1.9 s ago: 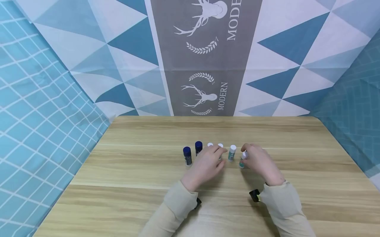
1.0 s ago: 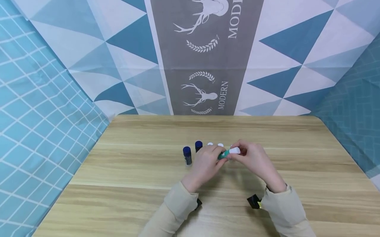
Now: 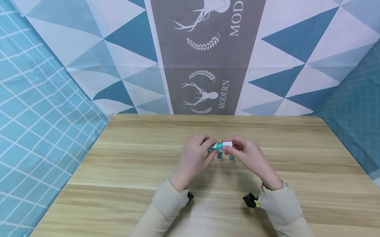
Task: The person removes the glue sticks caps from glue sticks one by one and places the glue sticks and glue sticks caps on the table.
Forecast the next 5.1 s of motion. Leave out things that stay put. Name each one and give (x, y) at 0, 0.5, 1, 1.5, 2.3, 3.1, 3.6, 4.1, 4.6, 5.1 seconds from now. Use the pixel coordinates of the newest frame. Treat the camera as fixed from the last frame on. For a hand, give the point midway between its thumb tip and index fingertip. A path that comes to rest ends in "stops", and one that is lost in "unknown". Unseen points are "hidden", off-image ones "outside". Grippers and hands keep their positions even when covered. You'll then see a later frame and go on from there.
teal glue stick: (215, 147) (213, 145) (213, 145) (213, 145) (212, 147) (203, 140) (189, 136) (180, 135) (177, 136) (178, 138)
white glue stick cap: (227, 144) (226, 143) (226, 143) (226, 144) (226, 145) (237, 140) (243, 134) (247, 132) (247, 135) (246, 139)
left hand: (215, 147) (212, 145) (213, 146) (212, 147) (212, 149) (199, 141) (186, 136) (178, 136) (175, 138) (175, 140)
right hand: (220, 148) (218, 145) (218, 145) (219, 145) (219, 147) (229, 141) (235, 133) (240, 131) (242, 136) (242, 139)

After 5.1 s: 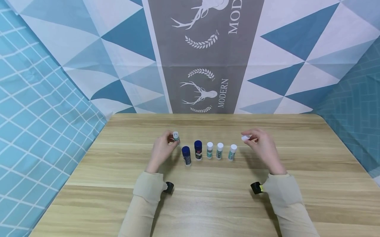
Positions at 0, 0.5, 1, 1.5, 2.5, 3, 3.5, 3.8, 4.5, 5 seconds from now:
white glue stick cap: (245, 138) (245, 142) (243, 147) (245, 150) (245, 150) hidden hidden hidden hidden hidden
teal glue stick: (232, 154) (232, 154) (232, 154) (232, 154) (232, 154) (232, 154) (232, 154) (232, 154) (227, 154) (218, 146)
white glue stick cap: (233, 147) (233, 147) (233, 147) (233, 147) (233, 147) (233, 147) (233, 147) (234, 147) (231, 145) (226, 141)
left hand: (174, 140) (174, 144) (175, 145) (175, 145) (175, 139) (180, 137) (189, 140) (195, 143) (201, 145) (212, 145)
right hand: (242, 138) (242, 141) (240, 148) (241, 151) (238, 146) (230, 148) (228, 148) (229, 149) (225, 147) (221, 144)

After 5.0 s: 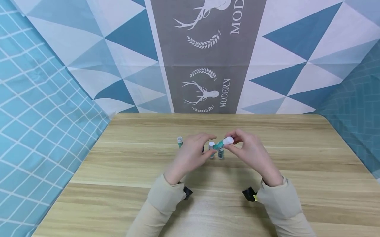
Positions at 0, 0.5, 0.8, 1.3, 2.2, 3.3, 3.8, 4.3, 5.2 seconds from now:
teal glue stick: (219, 145) (214, 140) (213, 140) (214, 140) (211, 141) (212, 141) (205, 137) (191, 131) (173, 129)
white glue stick cap: (228, 141) (225, 137) (225, 137) (225, 138) (224, 140) (227, 139) (232, 136) (239, 133) (253, 133)
left hand: (214, 144) (216, 141) (215, 140) (214, 140) (213, 142) (212, 143) (205, 138) (190, 131) (171, 129)
right hand: (223, 143) (220, 139) (219, 138) (217, 140) (216, 142) (219, 141) (224, 139) (231, 135) (246, 135)

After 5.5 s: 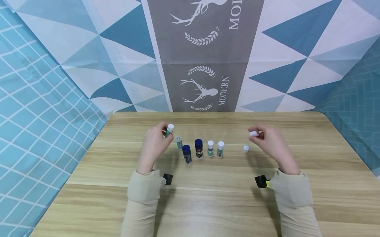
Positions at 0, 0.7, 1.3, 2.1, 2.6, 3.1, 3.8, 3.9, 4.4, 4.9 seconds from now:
teal glue stick: (169, 131) (168, 137) (169, 143) stops
white glue stick cap: (254, 134) (256, 140) (255, 149) (255, 152) stops
left hand: (166, 132) (165, 139) (165, 143) (166, 146) (167, 146) (167, 145) (167, 138) (167, 138) (180, 131) (197, 139)
right hand: (248, 135) (252, 141) (252, 151) (253, 155) (252, 155) (252, 154) (248, 138) (244, 138) (227, 139) (216, 144)

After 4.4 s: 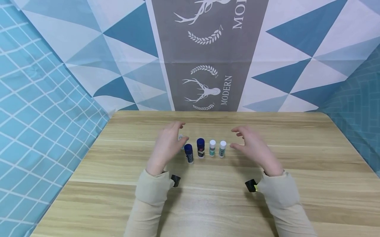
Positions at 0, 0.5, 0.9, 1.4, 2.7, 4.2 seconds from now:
teal glue stick: (222, 151) (222, 151) (221, 151) (223, 152) (214, 141) (214, 137)
white glue stick cap: (223, 144) (223, 144) (223, 144) (225, 144) (226, 139) (227, 137)
left hand: (183, 131) (200, 139) (205, 143) (208, 146) (215, 142) (212, 138)
right hand: (229, 138) (218, 143) (218, 146) (220, 148) (221, 140) (219, 141)

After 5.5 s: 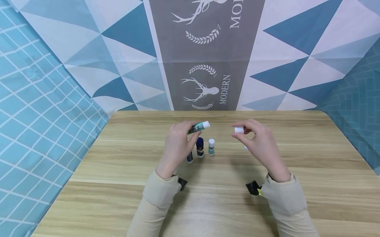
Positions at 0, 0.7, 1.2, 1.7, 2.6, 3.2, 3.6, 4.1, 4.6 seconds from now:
teal glue stick: (200, 127) (181, 121) (172, 121) (168, 121) (162, 127) (161, 132) (160, 137) (160, 146) (160, 149)
white glue stick cap: (239, 130) (247, 128) (251, 127) (255, 127) (255, 133) (265, 138) (269, 142) (265, 147) (264, 152)
left hand: (196, 128) (178, 122) (169, 121) (165, 122) (158, 127) (158, 135) (155, 141) (155, 145) (154, 148)
right hand: (230, 131) (239, 129) (241, 129) (246, 126) (249, 132) (260, 140) (262, 145) (260, 150) (261, 156)

